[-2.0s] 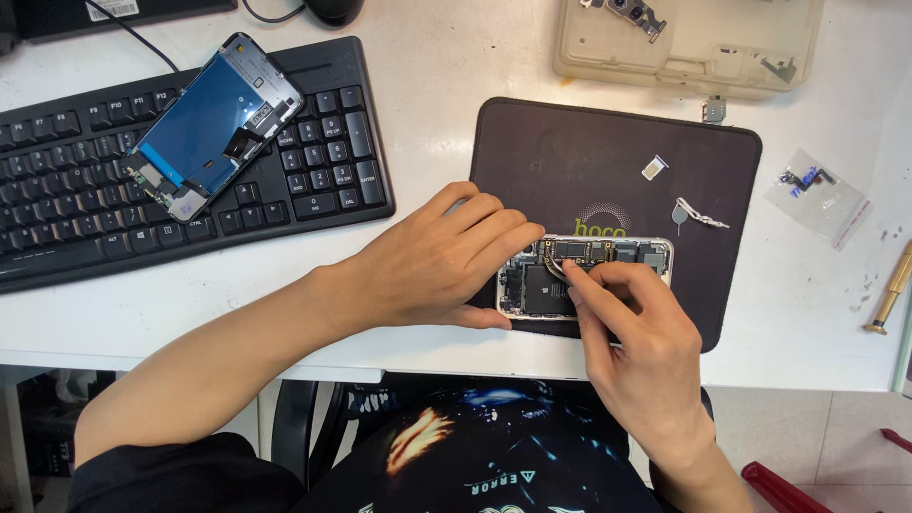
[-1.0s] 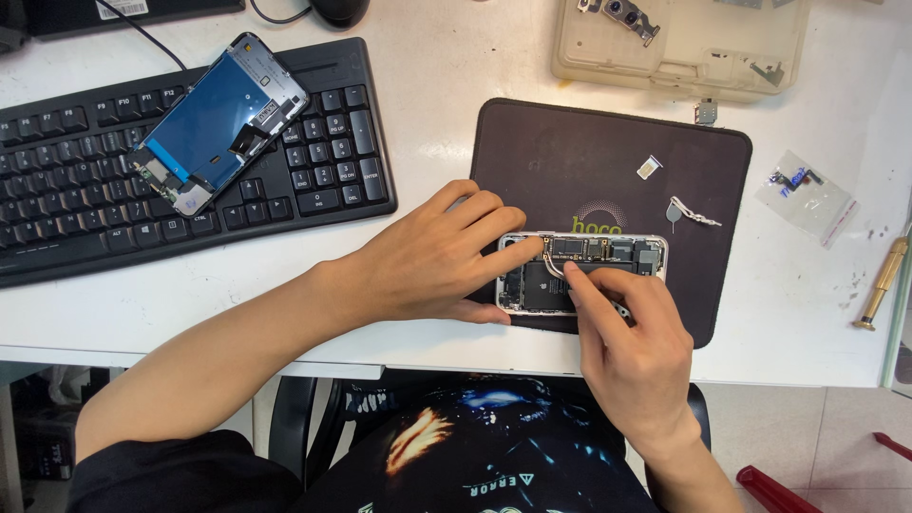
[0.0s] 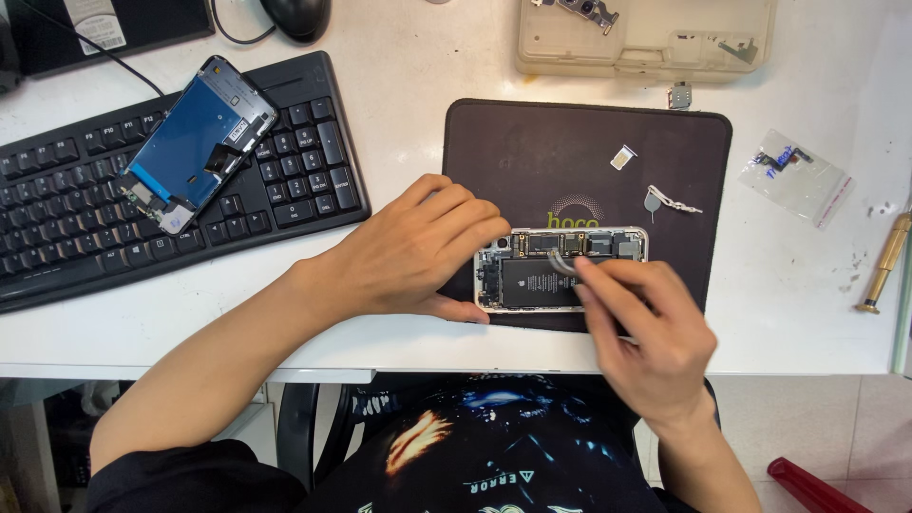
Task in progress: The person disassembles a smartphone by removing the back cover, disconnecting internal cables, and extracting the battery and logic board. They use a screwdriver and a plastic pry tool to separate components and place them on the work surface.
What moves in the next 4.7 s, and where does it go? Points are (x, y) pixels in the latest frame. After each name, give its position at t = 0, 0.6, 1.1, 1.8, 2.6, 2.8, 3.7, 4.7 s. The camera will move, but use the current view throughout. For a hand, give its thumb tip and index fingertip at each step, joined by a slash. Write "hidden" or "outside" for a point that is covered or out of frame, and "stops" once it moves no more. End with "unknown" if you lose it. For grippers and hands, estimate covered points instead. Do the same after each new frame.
curved metal tweezers: (581, 276) (545, 263) (538, 249) (539, 256) (665, 243) (658, 255) (534, 270) (536, 269)
left hand: (487, 329)/(502, 227) (478, 324)/(497, 219) (478, 323)/(498, 218) (476, 324)/(495, 215) (481, 315)/(503, 217) (474, 314)/(500, 219) (475, 316)/(496, 221) (476, 323)/(492, 239)
right hand: (581, 285)/(582, 259) (550, 275)/(540, 250) (548, 262)/(535, 241) (547, 268)/(538, 244) (643, 239)/(655, 205) (633, 252)/(639, 221) (549, 282)/(535, 261) (553, 281)/(537, 262)

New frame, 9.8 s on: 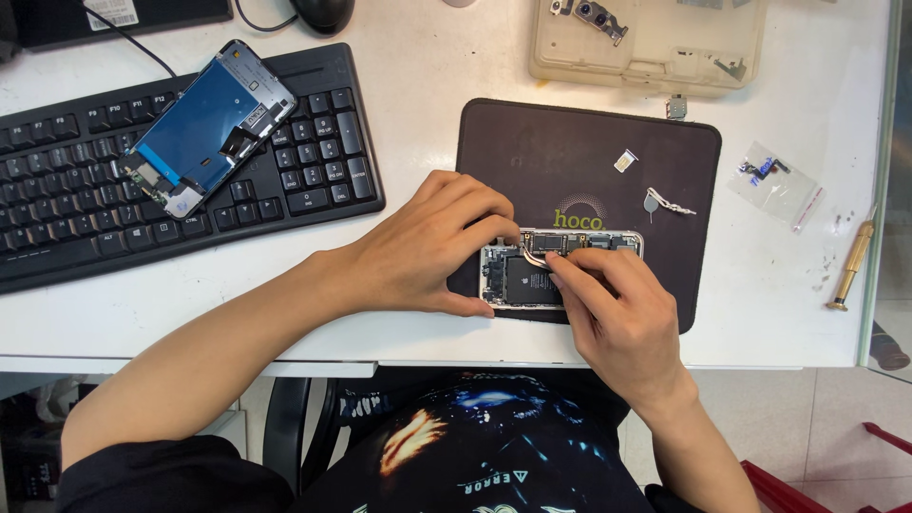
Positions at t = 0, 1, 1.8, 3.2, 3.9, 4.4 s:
curved metal tweezers: (550, 266) (551, 258) (543, 251) (537, 264) (538, 251) (535, 261)
left hand: (490, 324)/(512, 245) (486, 323)/(519, 218) (481, 320)/(518, 208) (479, 325)/(519, 203) stops
right hand: (556, 279)/(552, 257) (562, 271)/(553, 251) (564, 257)/(547, 243) (550, 276)/(538, 252) (547, 257)/(545, 244) (550, 277)/(538, 247)

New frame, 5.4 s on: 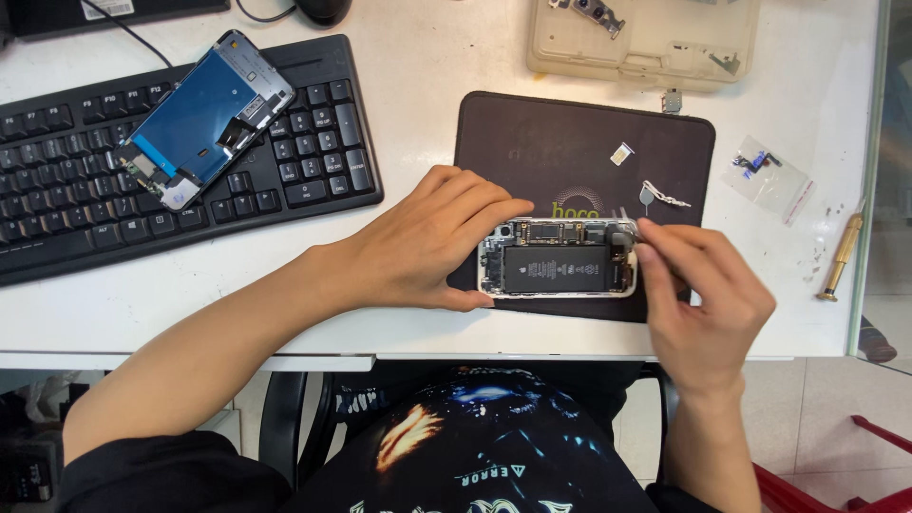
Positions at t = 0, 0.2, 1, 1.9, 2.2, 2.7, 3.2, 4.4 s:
curved metal tweezers: (648, 247) (647, 267) (599, 260) (645, 268) (654, 261) (625, 259) (616, 262) (611, 267)
left hand: (487, 309)/(526, 206) (479, 311)/(525, 217) (514, 251)/(539, 236) (552, 278)/(580, 239) (545, 270)/(596, 246) (547, 272)/(595, 249) (556, 269)/(567, 226) (522, 261)/(529, 234)
right hand: (642, 243)/(647, 216) (616, 268)/(631, 229) (594, 262)/(592, 239) (630, 275)/(648, 230) (644, 264)/(652, 242) (623, 267)/(628, 248) (613, 269)/(617, 247) (604, 270)/(607, 249)

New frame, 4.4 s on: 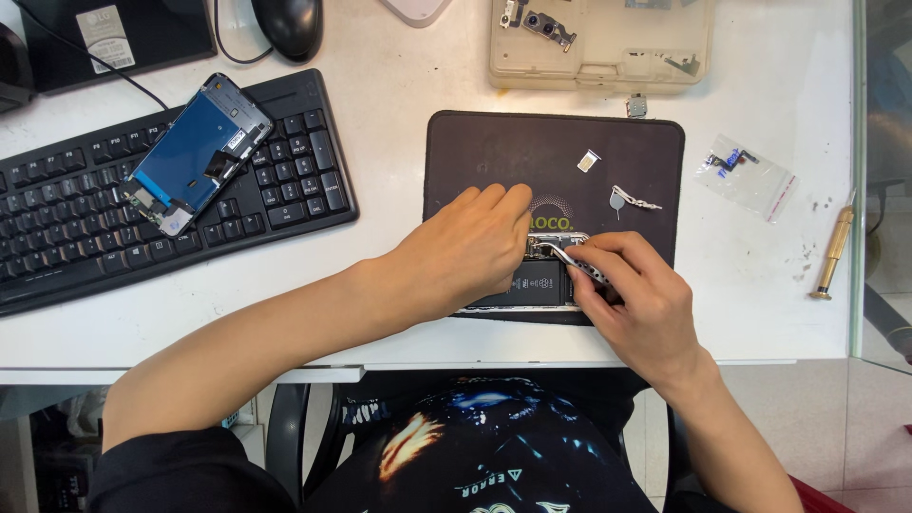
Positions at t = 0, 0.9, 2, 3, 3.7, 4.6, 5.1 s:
curved metal tweezers: (577, 265) (539, 283) (564, 267) (702, 266) (531, 277) (521, 266) (516, 263)
phone logic board: (536, 248) (537, 248) (515, 250) (642, 224) stops
left hand: (493, 265)/(497, 239) (499, 257)/(497, 239) (467, 322)/(494, 225) (458, 324)/(466, 215) (463, 326)/(474, 251) (471, 320)/(470, 245) (471, 317)/(471, 232)
right hand: (572, 269)/(571, 248) (535, 285)/(527, 260) (535, 274)/(539, 240) (658, 239)/(680, 217) (510, 265)/(498, 241) (503, 252)/(498, 234) (495, 241)/(503, 229)

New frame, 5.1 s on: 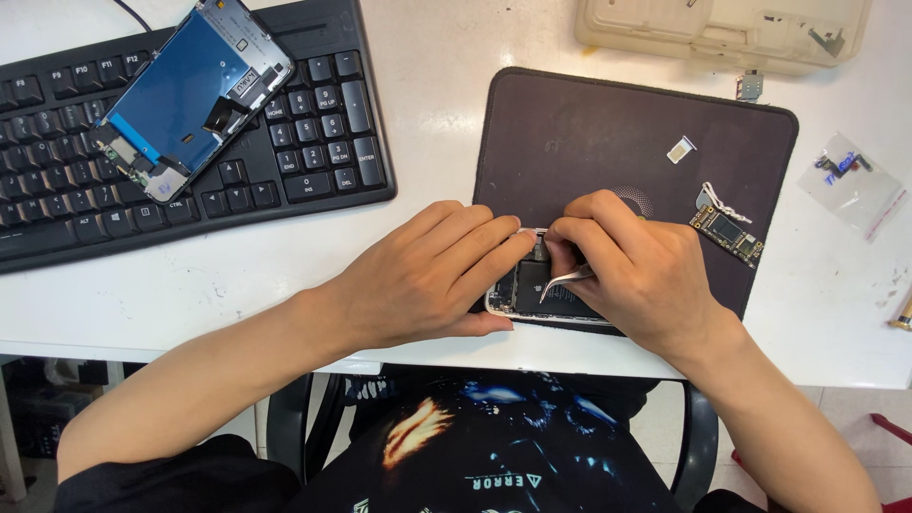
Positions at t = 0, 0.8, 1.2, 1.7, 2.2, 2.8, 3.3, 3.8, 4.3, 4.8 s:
curved metal tweezers: (573, 276) (575, 279) (607, 275) (608, 281) (582, 315) (566, 347) hidden hidden hidden hidden
black phone battery: (549, 294) (549, 294) (549, 294) (549, 294) (549, 294) (557, 292) (556, 309) (792, 309) (838, 254) (824, 241)
left hand: (509, 334)/(525, 236) (509, 335)/(523, 239) (509, 334)/(527, 246) (510, 336)/(529, 231) (511, 339)/(524, 230) (503, 335)/(525, 228) (498, 335)/(519, 224) (497, 330)/(522, 219) (503, 330)/(536, 259) (501, 328)/(533, 263)
right hand: (547, 243)/(563, 233) (548, 250)/(561, 241) (573, 242)/(581, 232) (572, 247)/(577, 234) (542, 284)/(544, 266) (546, 323)/(519, 292) (539, 331)/(543, 298) (866, 340)/(835, 362) (882, 262)/(852, 294) (862, 252)/(830, 260)

